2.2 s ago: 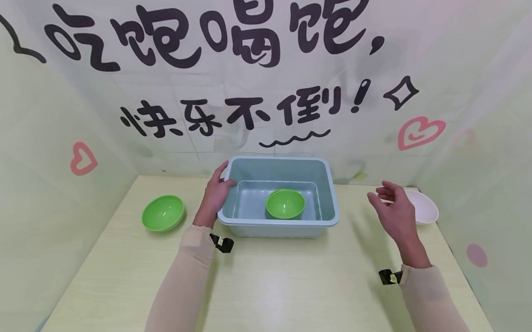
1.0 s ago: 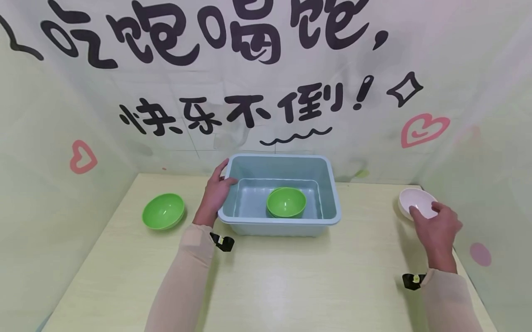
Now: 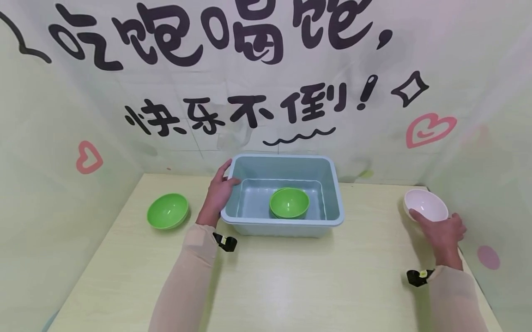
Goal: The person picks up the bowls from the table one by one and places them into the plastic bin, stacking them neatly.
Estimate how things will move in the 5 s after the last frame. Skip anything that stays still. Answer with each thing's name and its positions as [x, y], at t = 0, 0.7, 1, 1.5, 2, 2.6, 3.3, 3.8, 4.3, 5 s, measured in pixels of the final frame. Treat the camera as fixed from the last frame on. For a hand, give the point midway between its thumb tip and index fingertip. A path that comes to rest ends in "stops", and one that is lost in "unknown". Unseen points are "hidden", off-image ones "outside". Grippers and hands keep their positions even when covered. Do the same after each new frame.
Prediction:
white bowl: [426, 206] [426, 205] [426, 205] [426, 206] [427, 207] [429, 197] [424, 184] [416, 173] [398, 167] [374, 165]
right hand: [427, 212] [422, 211] [422, 211] [422, 211] [423, 211] [424, 201] [418, 187] [410, 177] [393, 171] [369, 168]

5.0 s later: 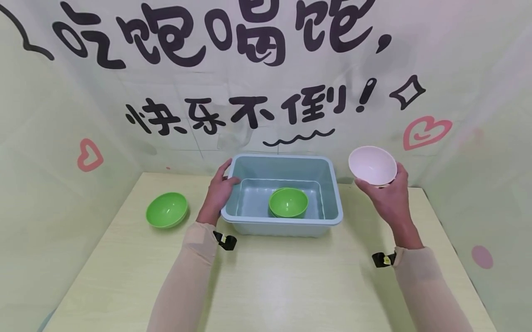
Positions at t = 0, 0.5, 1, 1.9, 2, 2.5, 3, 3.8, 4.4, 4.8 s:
white bowl: [372, 166] [355, 166] [339, 167] [309, 175] [305, 174] [297, 178] [291, 184] [287, 197] stops
right hand: [367, 169] [350, 170] [334, 171] [304, 178] [300, 178] [290, 181] [285, 188] [284, 197] [285, 199] [286, 203]

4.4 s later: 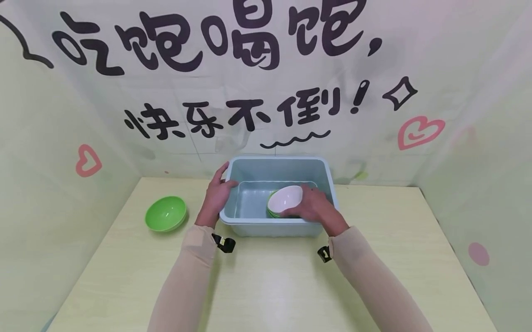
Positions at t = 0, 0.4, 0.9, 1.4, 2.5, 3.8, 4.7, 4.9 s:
left hand: [224, 171] [225, 171] [225, 171] [225, 171] [205, 165] [175, 195] [157, 210] [155, 211]
right hand: [283, 200] [283, 204] [284, 202] [287, 188] [323, 174] stops

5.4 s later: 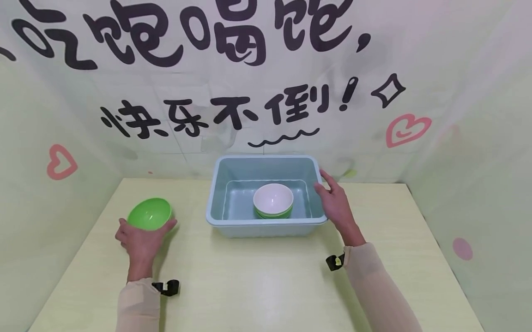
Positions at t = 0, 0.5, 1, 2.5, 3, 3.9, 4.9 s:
green bowl: [150, 216] [150, 215] [149, 216] [147, 192] [155, 184] [179, 173] [208, 169]
left hand: [140, 219] [141, 218] [138, 218] [138, 193] [143, 185] [168, 173] [197, 171]

